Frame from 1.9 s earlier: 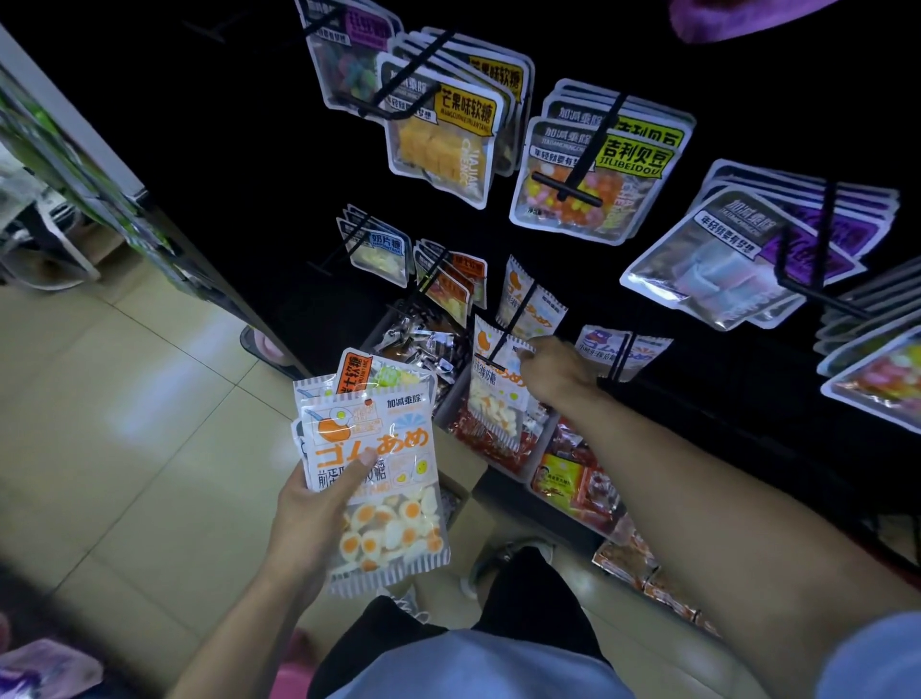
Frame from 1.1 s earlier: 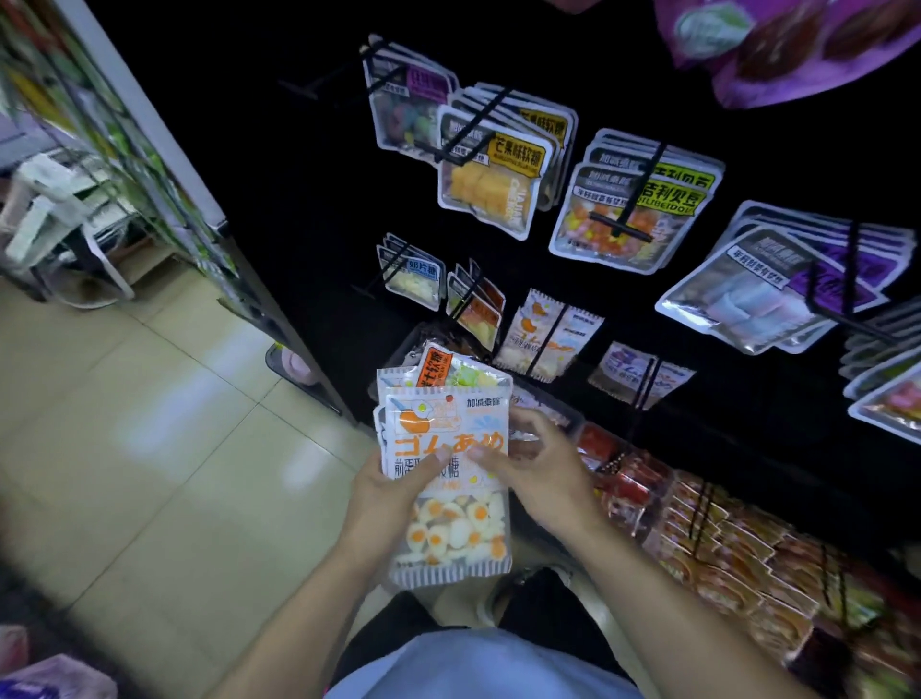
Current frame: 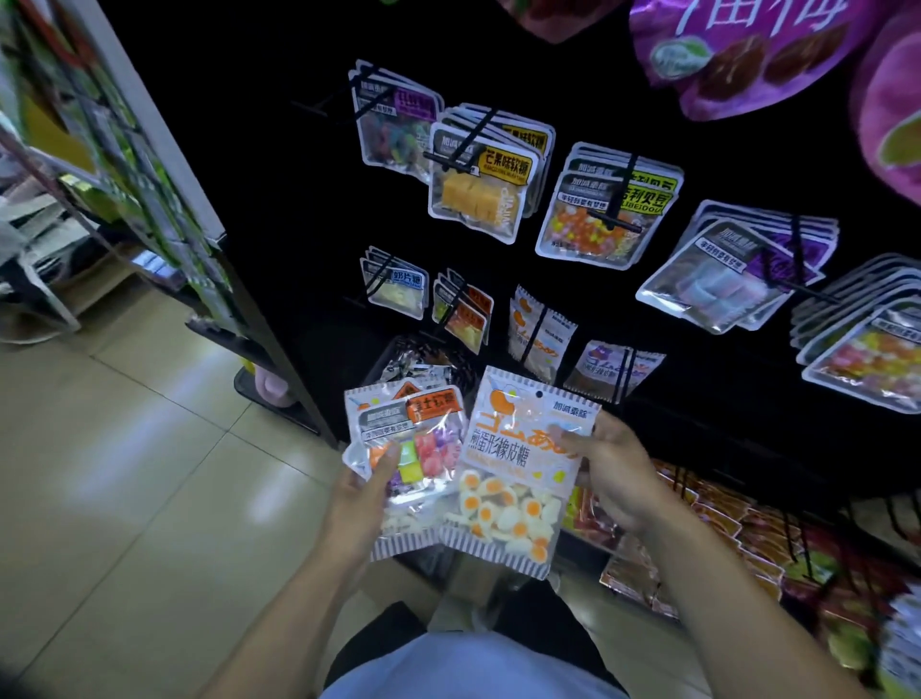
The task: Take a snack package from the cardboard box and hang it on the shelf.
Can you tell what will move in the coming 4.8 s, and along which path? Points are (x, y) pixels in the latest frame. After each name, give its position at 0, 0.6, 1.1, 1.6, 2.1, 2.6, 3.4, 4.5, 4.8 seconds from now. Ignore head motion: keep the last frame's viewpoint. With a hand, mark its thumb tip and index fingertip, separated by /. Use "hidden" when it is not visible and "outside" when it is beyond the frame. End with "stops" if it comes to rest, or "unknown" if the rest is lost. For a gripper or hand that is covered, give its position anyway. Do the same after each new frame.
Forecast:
white and orange egg gummy bag: (518, 471) (525, 426) (515, 396) (519, 393) (524, 350) stops
white and orange egg gummy bag: (396, 497) (418, 499) (427, 497) (444, 498) (452, 504) (478, 502) (452, 441) (679, 527) (827, 604)
cube candy pack with purple and pink pieces: (414, 444) (406, 441) (412, 433) (428, 433) (439, 437) (477, 437) (582, 403) (800, 556) outside
cube candy pack with green and orange pieces: hidden hidden hidden hidden hidden hidden (465, 437) (682, 525) (828, 596)
left hand: (400, 445)/(403, 443) (384, 440)/(395, 442) (389, 433)/(399, 436) (407, 431)/(417, 435) (417, 439)/(422, 438) (457, 434)/(455, 429) (452, 429)/(451, 411) (721, 540)/(665, 478) (895, 633)/(798, 538)
right hand: (551, 429)/(548, 415) (545, 399)/(557, 415) (533, 367)/(546, 378) (541, 364)/(541, 373) (571, 344)/(561, 338) (502, 424)/(517, 413) (613, 392)/(620, 369) (848, 552)/(841, 541) outside

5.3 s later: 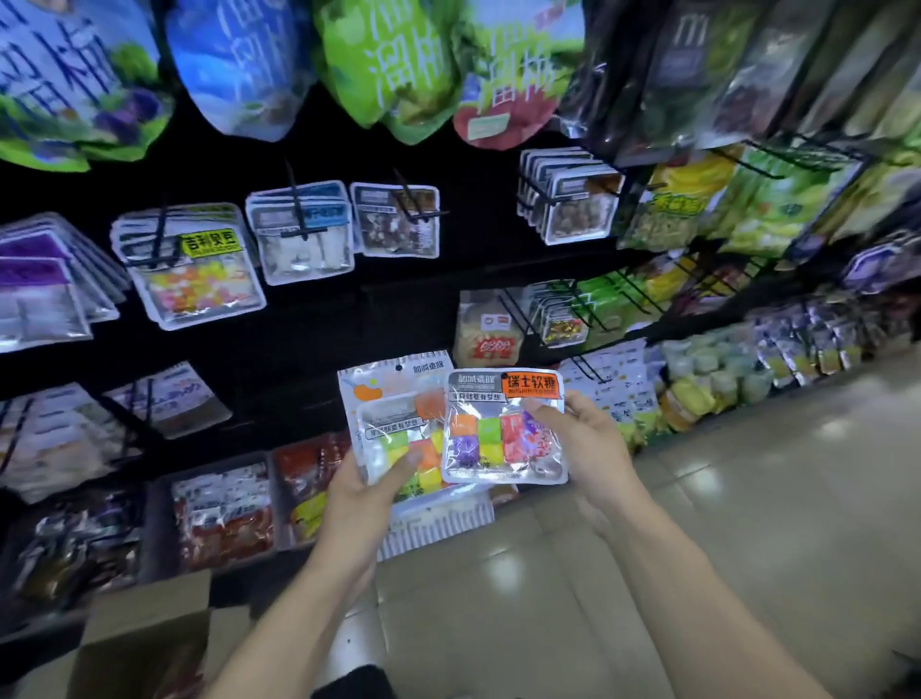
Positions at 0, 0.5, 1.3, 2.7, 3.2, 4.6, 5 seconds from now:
white and orange egg gummy bag: (413, 454) (421, 469) (89, 688) outside outside outside outside
cube candy pack with purple and pink pieces: (504, 427) (511, 431) (199, 617) (3, 576) outside outside outside
cube candy pack with green and orange pieces: (410, 451) (418, 460) outside outside outside outside outside
left hand: (426, 450)/(408, 419) (433, 452)/(402, 435) (122, 681)/(106, 677) outside outside outside outside
right hand: (522, 400)/(522, 393) (525, 403)/(524, 395) (226, 565)/(221, 552) (61, 521)/(48, 516) (68, 610)/(50, 595) outside outside

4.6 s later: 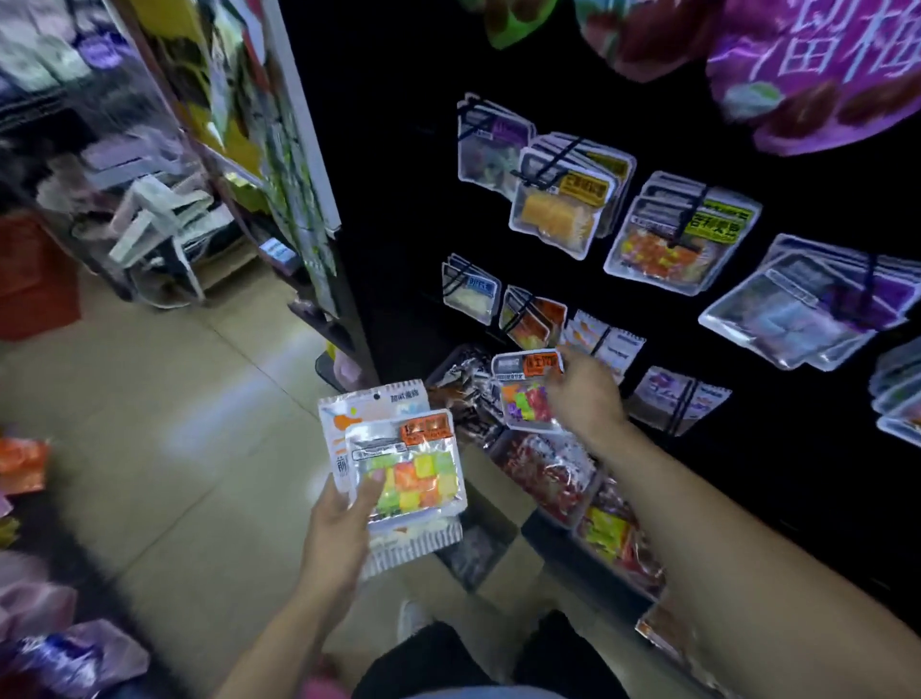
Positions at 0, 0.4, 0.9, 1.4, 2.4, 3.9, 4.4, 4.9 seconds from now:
white and orange egg gummy bag: (386, 476) (408, 441) (451, 412) (438, 387) (448, 374) (399, 378) (396, 385) (389, 386)
cube candy pack with purple and pink pieces: (531, 391) (507, 361) (512, 356) (508, 353) (529, 292) stops
cube candy pack with green and orange pieces: (406, 470) (412, 460) (436, 430) (425, 408) (459, 397) (499, 369) stops
left hand: (382, 469)/(382, 452) (401, 441)/(406, 430) (445, 409)/(448, 399) (430, 380)/(434, 375) (446, 369)/(444, 362) (383, 370)/(388, 367) (380, 373)/(386, 371) (374, 373)/(378, 373)
right hand: (548, 365)/(551, 348) (529, 347)/(530, 333) (530, 343)/(527, 339) (529, 345)/(525, 339) (504, 339)/(502, 353) (526, 339)/(523, 331) (525, 344)/(523, 341) (520, 343)/(524, 331)

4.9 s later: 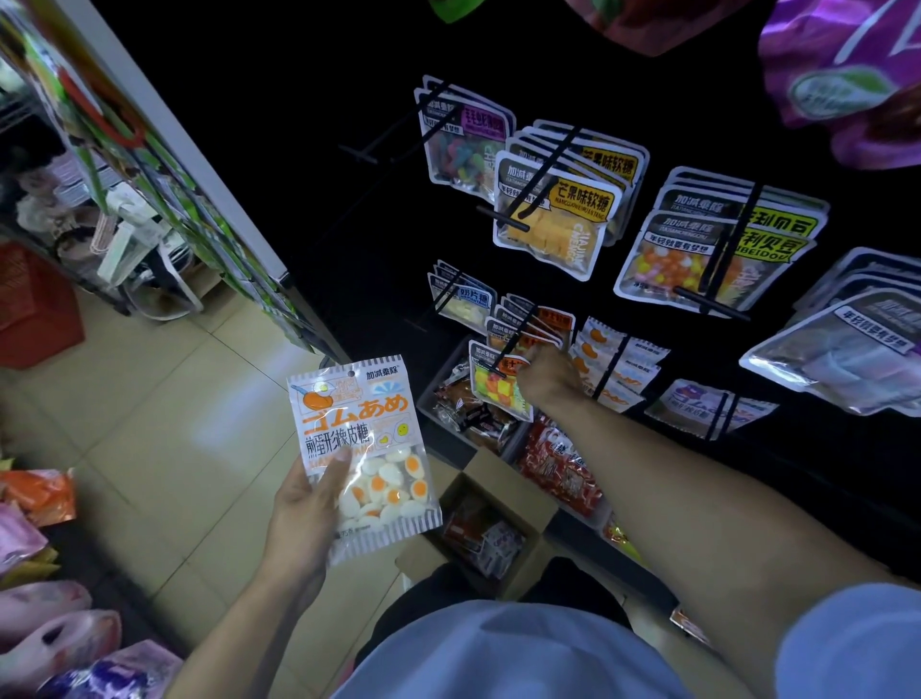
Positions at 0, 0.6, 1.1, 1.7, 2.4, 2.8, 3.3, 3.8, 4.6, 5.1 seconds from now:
white and orange egg gummy bag: (366, 458) (388, 456) (417, 462) (519, 519) (583, 457) (581, 462) (584, 453) (601, 398) (594, 395) hidden
cube candy pack with green and orange pieces: (499, 379) (504, 376) (519, 346) (520, 344) (520, 344) (520, 344) (520, 344) (520, 344) (520, 344) hidden
left hand: (345, 450)/(354, 441) (369, 446)/(379, 438) (398, 452)/(406, 443) (511, 484)/(509, 494) (557, 454)/(559, 439) (568, 453)/(549, 415) (576, 445)/(548, 398) (593, 423)/(567, 383) (480, 613)/(462, 576) (480, 575)/(451, 539)
right hand: (522, 368)/(527, 349) (533, 365)/(531, 352) (556, 356)/(551, 342) (571, 464)/(586, 464) (615, 415)/(629, 403) (607, 414)/(617, 401) (614, 407)/(627, 393) (627, 388)/(631, 377) (547, 608)/(524, 582) (483, 569)/(481, 544)

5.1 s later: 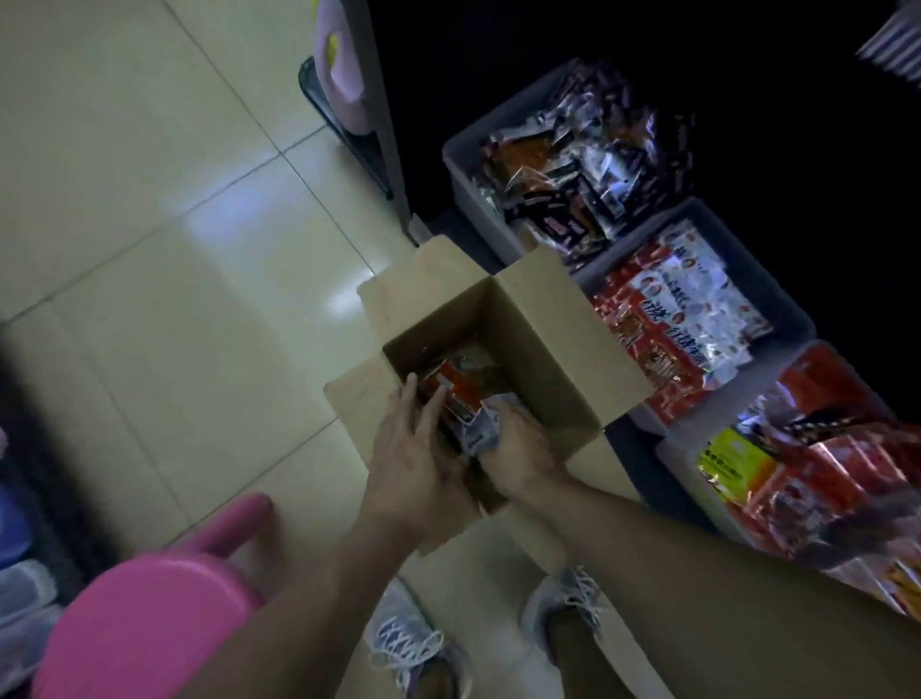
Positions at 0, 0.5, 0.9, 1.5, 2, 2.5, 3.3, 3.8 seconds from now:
bunch of colourful cube candy packs: (453, 391) (445, 374) (448, 371) (447, 324) (453, 358) (459, 365) (444, 391) (485, 353)
white and purple candy bag: (486, 422) (486, 422) (503, 405) (512, 423) (509, 476) (503, 453) (493, 462) (372, 385)
left hand: (473, 453)/(438, 375) (423, 420)/(386, 371) (439, 427)/(403, 366) (472, 417)/(426, 280) (461, 413)/(438, 372) (450, 413)/(425, 390) (445, 446)/(409, 380) (399, 408)/(410, 405)
right hand: (475, 446)/(483, 407) (427, 410)/(448, 370) (467, 402)/(465, 394) (498, 372)/(491, 361) (485, 386)/(477, 370) (506, 352)/(493, 354) (480, 410)/(482, 390) (557, 362)/(537, 353)

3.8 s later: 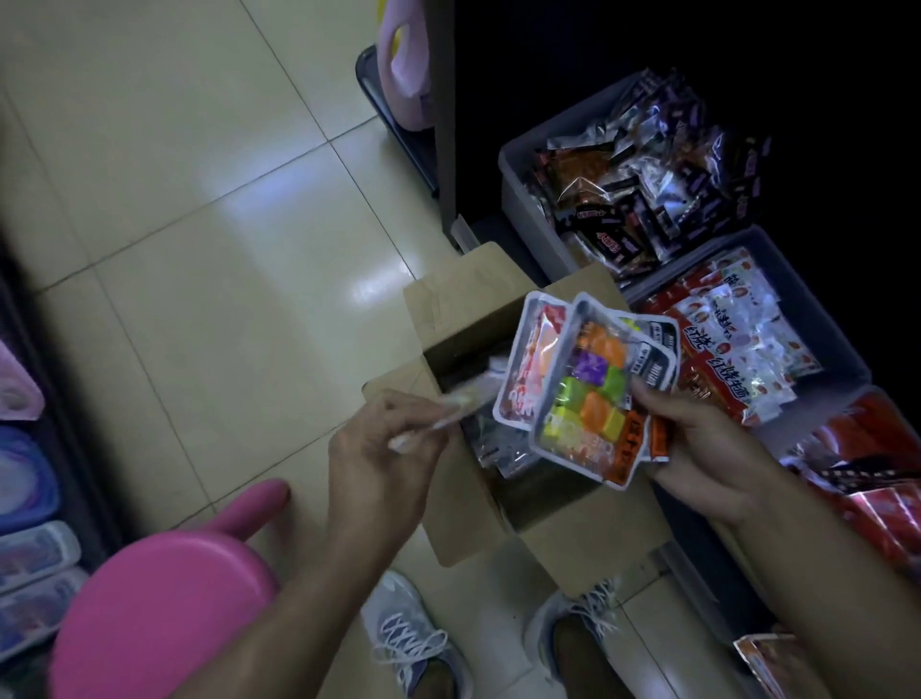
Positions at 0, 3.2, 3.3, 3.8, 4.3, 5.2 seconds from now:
bunch of colourful cube candy packs: (590, 389) (436, 440) (418, 449) hidden hidden hidden
white and purple candy bag: (453, 406) (413, 371) (374, 373) hidden hidden hidden
bunch of light blue gummy bags: (507, 440) (492, 393) (491, 395) hidden hidden hidden
left hand: (445, 418)/(459, 417) (413, 451)/(410, 437) (397, 461)/(398, 445) unknown
right hand: (622, 390)/(596, 376) (516, 406)/(519, 402) (514, 420)/(522, 412) unknown

